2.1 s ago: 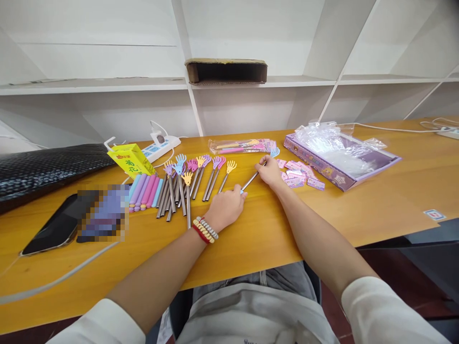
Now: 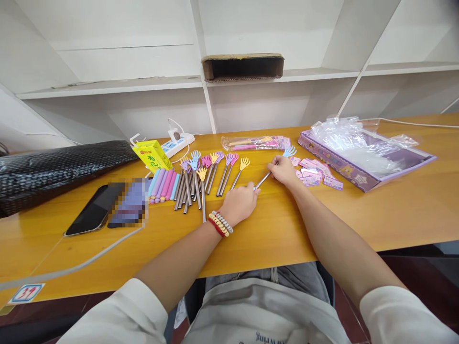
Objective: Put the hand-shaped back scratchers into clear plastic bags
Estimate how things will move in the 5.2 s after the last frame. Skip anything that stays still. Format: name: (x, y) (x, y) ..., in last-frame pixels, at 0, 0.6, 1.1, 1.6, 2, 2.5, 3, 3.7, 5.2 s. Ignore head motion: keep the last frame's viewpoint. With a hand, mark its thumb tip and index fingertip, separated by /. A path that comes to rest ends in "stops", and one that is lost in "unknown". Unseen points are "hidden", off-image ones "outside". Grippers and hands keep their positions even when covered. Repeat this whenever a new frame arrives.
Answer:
blue hand-shaped back scratcher: (263, 180) (262, 179) (260, 180) (263, 176) (267, 166) (273, 165) (270, 169) (279, 173) (275, 181)
left hand: (260, 191)/(251, 192) (259, 190)/(251, 192) (258, 190)/(250, 191) (260, 191)/(255, 183) (261, 184)/(260, 177) (265, 185)/(260, 190) (263, 189)/(262, 191) (264, 190)/(261, 192) (266, 198)/(258, 200)
right hand: (270, 166)/(273, 167) (269, 166)/(271, 169) (267, 167)/(269, 170) (268, 160)/(271, 164) (263, 159)/(280, 143) (287, 146)/(274, 157) (266, 149)/(272, 169) (302, 144)/(299, 157) (293, 143)/(294, 156)

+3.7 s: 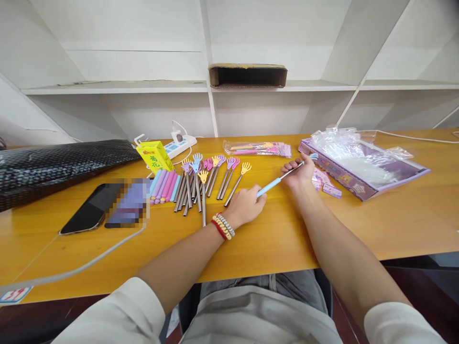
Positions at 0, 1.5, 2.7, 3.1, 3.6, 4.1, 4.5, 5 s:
blue hand-shaped back scratcher: (280, 179) (276, 187) (268, 187) (270, 188) (269, 191) (268, 190) (266, 189) (259, 186)
left hand: (265, 195)/(261, 197) (266, 203)/(258, 205) (266, 198)/(256, 201) (269, 199)/(258, 201) (269, 199)/(258, 202) (269, 199)/(258, 202) (268, 198)/(257, 202) (263, 191)/(259, 185)
right hand: (303, 151)/(299, 163) (294, 150)/(295, 163) (281, 155)/(281, 167) (295, 154)/(291, 160) (292, 158)/(289, 167) (286, 162)/(284, 169) (284, 160)/(282, 167) (273, 156)/(270, 163)

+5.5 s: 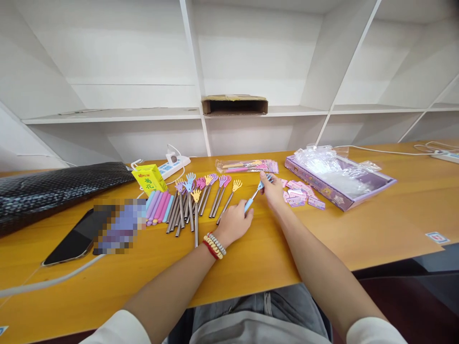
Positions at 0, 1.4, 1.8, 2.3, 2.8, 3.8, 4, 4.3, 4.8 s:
blue hand-shaped back scratcher: (250, 202) (247, 192) (279, 200) (243, 219) (267, 205) (268, 208) (274, 215) (245, 230) (258, 198)
left hand: (252, 210)/(247, 207) (217, 205)/(217, 202) (194, 217)/(199, 212) (241, 222)/(238, 221) (194, 217)/(199, 211) (189, 210)/(189, 209) (206, 223)/(209, 218) (258, 231)/(254, 228) (247, 209)/(249, 208)
right hand: (262, 173)/(265, 182) (307, 169)/(306, 172) (416, 175)/(413, 179) (275, 208)/(277, 219) (383, 186)/(379, 193) (426, 187)/(386, 187) (394, 183)/(365, 186) (283, 200)/(277, 205) (279, 168)/(281, 174)

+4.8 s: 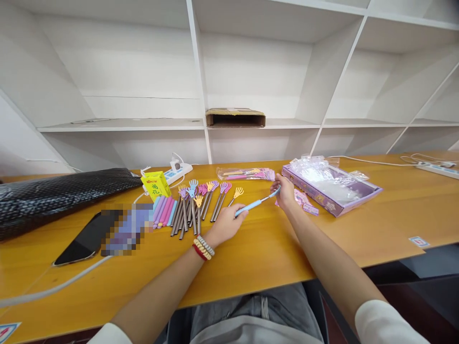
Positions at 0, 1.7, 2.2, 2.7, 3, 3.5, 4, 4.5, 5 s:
blue hand-shaped back scratcher: (257, 204) (252, 208) (252, 208) (253, 206) (248, 207) (273, 189) (298, 187) (265, 194) (239, 208)
right hand: (275, 177)/(278, 182) (262, 189)/(265, 192) (262, 190)/(265, 192) (263, 189)/(264, 191) (259, 192)/(259, 195) unknown

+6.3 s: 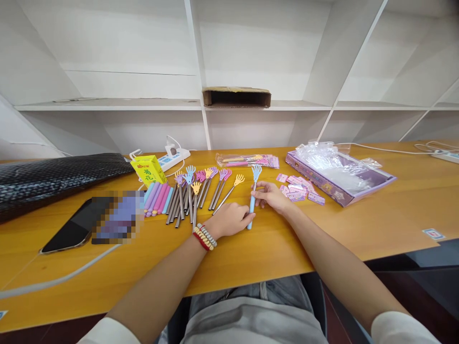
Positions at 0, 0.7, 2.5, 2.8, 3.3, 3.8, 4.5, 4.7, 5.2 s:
blue hand-shaped back scratcher: (253, 197) (256, 197) (261, 208) (263, 207) (263, 206) (263, 206) (263, 206) stops
left hand: (255, 214)/(245, 221) (279, 225)/(286, 225) unknown
right hand: (251, 194)/(253, 189) (254, 197)/(257, 202) (255, 198)/(257, 200) (257, 197)/(259, 199) (256, 198)/(259, 200) (254, 198)/(259, 199) (256, 196)/(259, 199) (254, 193)/(259, 196) (334, 174)/(336, 167)

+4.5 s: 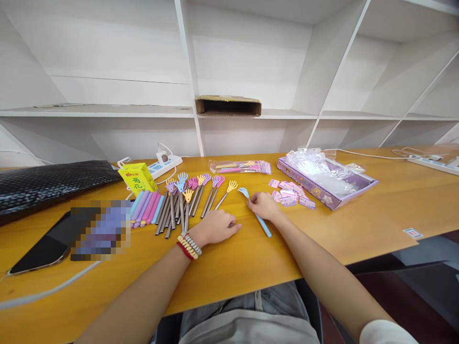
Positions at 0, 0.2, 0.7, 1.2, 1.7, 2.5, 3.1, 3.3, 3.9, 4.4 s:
blue hand-shaped back scratcher: (256, 212) (255, 209) (254, 209) (254, 209) (254, 209) (257, 204) (256, 195) (253, 197) (252, 198) (250, 201)
clear plastic bag: hidden hidden (321, 168) (324, 160) (222, 181) (224, 198) (230, 197) (223, 193) (201, 183) (207, 185)
left hand: (241, 225)/(228, 231) (241, 225)/(228, 231) (240, 224)/(228, 231) (239, 225)/(227, 231) (233, 200)/(232, 197) (222, 198)/(221, 203) (236, 202)/(233, 200) (232, 198)/(230, 200) (214, 188)/(215, 189) (224, 192)/(225, 195)
right hand: (249, 203)/(252, 205) (248, 200)/(253, 202) (323, 179)/(325, 172) (332, 170)/(331, 171) (240, 199)/(228, 188) (252, 198)/(256, 205) (241, 204)/(252, 198) (241, 199)/(251, 202) (246, 197)/(254, 206) (242, 203)/(249, 209)

